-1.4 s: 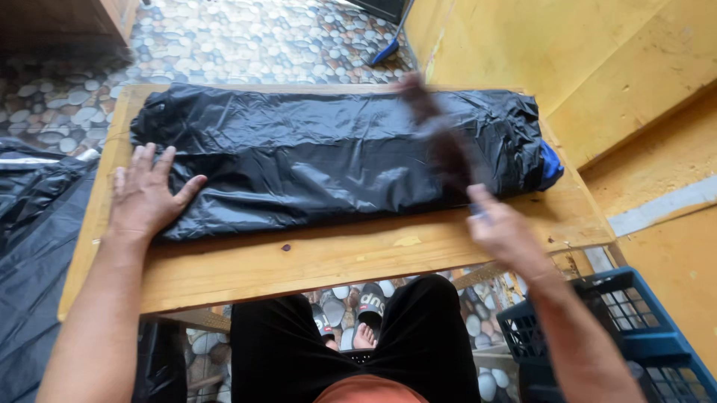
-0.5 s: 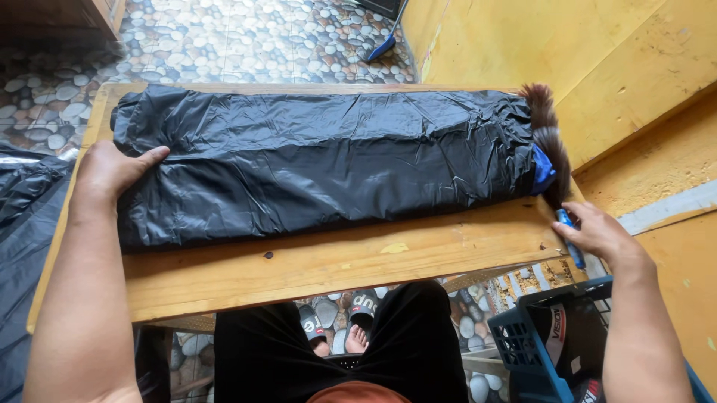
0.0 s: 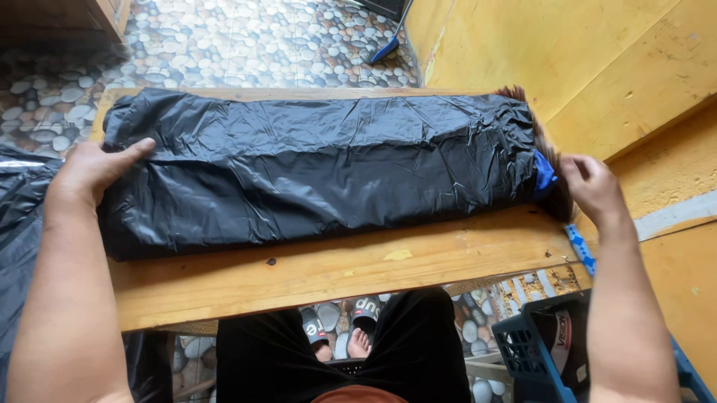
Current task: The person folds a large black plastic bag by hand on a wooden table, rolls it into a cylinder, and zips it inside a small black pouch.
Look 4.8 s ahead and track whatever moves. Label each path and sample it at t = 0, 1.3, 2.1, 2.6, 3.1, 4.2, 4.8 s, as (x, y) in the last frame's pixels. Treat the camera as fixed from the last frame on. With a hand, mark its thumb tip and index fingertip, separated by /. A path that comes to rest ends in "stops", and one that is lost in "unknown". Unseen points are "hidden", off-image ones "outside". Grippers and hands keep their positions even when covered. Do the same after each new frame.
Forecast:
large black plastic bag with blue patch: (330, 168) (320, 180) (309, 188) (310, 118) (322, 195) (323, 186) (328, 197)
left hand: (154, 142)/(138, 145) (123, 148)/(111, 148) (103, 172)/(104, 178) (57, 120)/(46, 91) (94, 207)/(111, 207) (269, 286)/(274, 225) (229, 269)/(244, 236)
right hand: (562, 157)/(564, 160) (559, 158)/(564, 155) (484, 139)/(478, 151) (518, 119)/(523, 88) (515, 175)/(513, 151) (428, 240)/(405, 216) (453, 228)/(429, 217)

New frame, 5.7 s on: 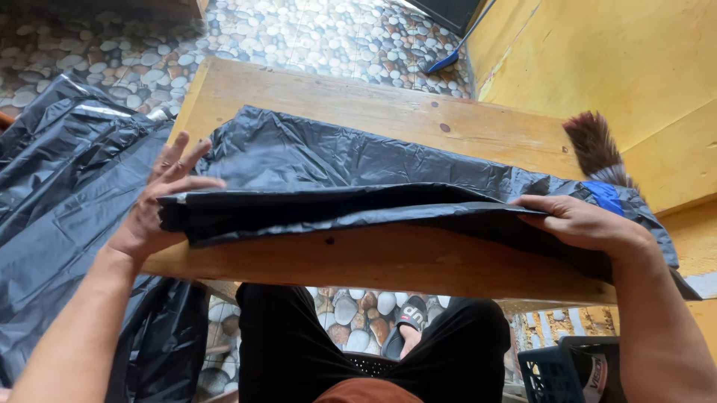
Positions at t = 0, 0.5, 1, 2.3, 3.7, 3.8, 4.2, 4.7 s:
large black plastic bag with blue patch: (392, 190) (395, 185) (390, 180) (392, 181) (373, 180) (368, 179) (372, 183) (372, 186)
left hand: (204, 196)/(223, 186) (218, 156)/(219, 139) (206, 149)/(209, 140) (221, 153)/(216, 150) (356, 167)/(336, 138) (351, 162)/(334, 137) (256, 146)/(232, 119) (247, 144)/(229, 121)
right hand: (524, 220)/(507, 212) (532, 200)/(537, 187) (681, 244)/(642, 193) (494, 189)/(497, 157) (530, 174)/(528, 167) (527, 175)/(526, 167) (530, 178)/(527, 166) (538, 183)/(534, 166)

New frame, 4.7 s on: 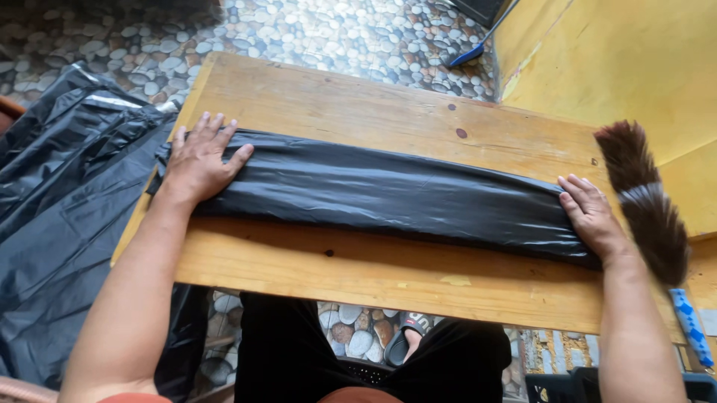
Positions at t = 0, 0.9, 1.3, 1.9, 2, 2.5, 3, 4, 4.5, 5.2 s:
large black plastic bag with blue patch: (381, 196) (400, 201) (400, 199) (397, 202) (396, 200) (405, 200) (419, 199) (426, 203) (435, 202) (458, 208)
left hand: (251, 149)/(235, 123) (232, 140)/(233, 123) (206, 156)/(168, 128) (184, 186)/(159, 211) (192, 187)/(165, 204) (222, 172)/(210, 165) (230, 187)/(226, 150) (225, 175)/(211, 159) (246, 184)/(227, 169) (287, 212)/(274, 172)
right hand: (563, 199)/(560, 180) (227, 176)/(233, 143) (231, 183)/(234, 149) (214, 181)/(231, 150) (214, 180)/(231, 150) (218, 179)/(231, 149) (240, 176)/(242, 153) (267, 169)/(257, 147) (250, 130)/(270, 148) (275, 150)/(288, 144)

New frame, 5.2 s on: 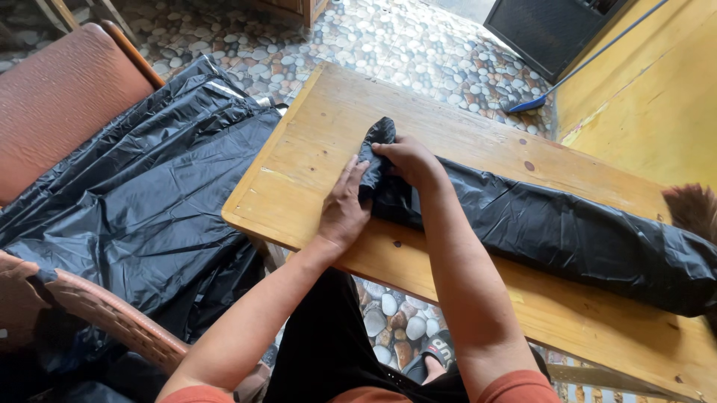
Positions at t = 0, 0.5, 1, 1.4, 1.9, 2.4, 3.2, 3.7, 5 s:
large black plastic bag with blue patch: (527, 224) (533, 226) (536, 230) (542, 228) (564, 234) (569, 236) (568, 234) (570, 236) (592, 243)
left hand: (368, 199)/(367, 162) (376, 194)/(387, 179) (387, 199)/(391, 180) (400, 201)/(362, 173) (412, 217)/(413, 177) (423, 217)/(434, 192) (432, 225)/(440, 202) (441, 213)/(400, 182) (465, 229)/(459, 190)
right hand: (368, 145)/(375, 144) (399, 151)/(397, 142) (376, 139)/(400, 154) (372, 148)/(407, 138) (419, 153)/(424, 155) (468, 167)/(479, 166) (435, 169)/(452, 170) (434, 172)/(450, 173) (495, 182)/(499, 185)

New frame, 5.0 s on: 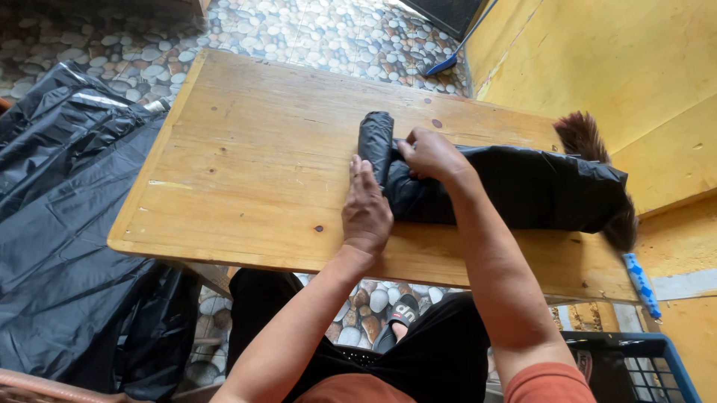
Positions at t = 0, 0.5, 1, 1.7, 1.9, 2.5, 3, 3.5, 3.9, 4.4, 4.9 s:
large black plastic bag with blue patch: (491, 186) (496, 183) (501, 184) (476, 191) (479, 189) (478, 187) (473, 188) (476, 188) (475, 186) (482, 183) (473, 183)
left hand: (381, 199)/(366, 162) (411, 201)/(407, 177) (414, 188)/(414, 162) (434, 174)/(437, 148) (429, 173)/(470, 162) (453, 178)/(453, 167) (450, 185)/(446, 162) stops
right hand: (396, 147)/(404, 149) (398, 148)/(405, 142) (430, 154)/(437, 129) (509, 168)/(521, 177) (505, 172)/(521, 177) (525, 160)/(538, 171) (518, 162)/(526, 178) (550, 182)/(566, 185) (608, 188)/(619, 208) (593, 197)/(587, 199) (560, 194)/(578, 194)

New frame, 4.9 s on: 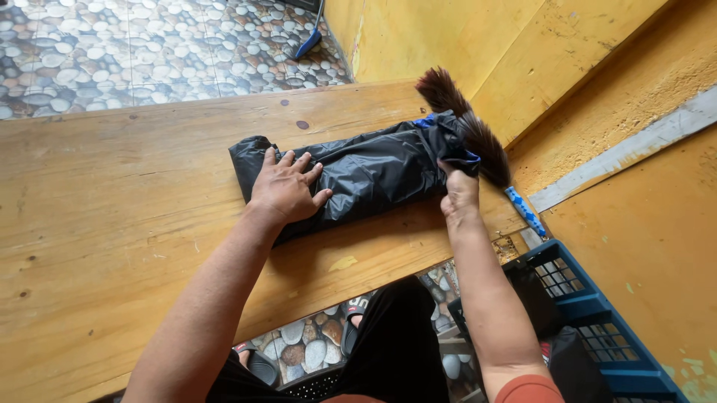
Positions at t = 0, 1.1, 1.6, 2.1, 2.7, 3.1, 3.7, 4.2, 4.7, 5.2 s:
large black plastic bag with blue patch: (356, 176) (333, 183) (335, 182) (339, 180) (327, 180) (319, 181) (321, 181) (319, 179) (309, 182) (305, 186)
left hand: (333, 190)/(323, 166) (334, 191)/(324, 167) (332, 191)/(323, 168) (333, 191)/(324, 167) (336, 196)/(322, 164) (329, 198)/(356, 180) (328, 197)/(355, 181) (326, 198)/(353, 177) (331, 200)/(351, 181) (335, 202)/(343, 184)
right hand: (437, 157)/(452, 151) (393, 166)/(392, 155) (419, 148)/(414, 135) (400, 166)/(417, 156) (394, 153)/(407, 130) (383, 159)/(383, 132) (364, 151)/(356, 131) (359, 152)/(390, 139) (359, 147)/(366, 131) (337, 162)/(335, 137)

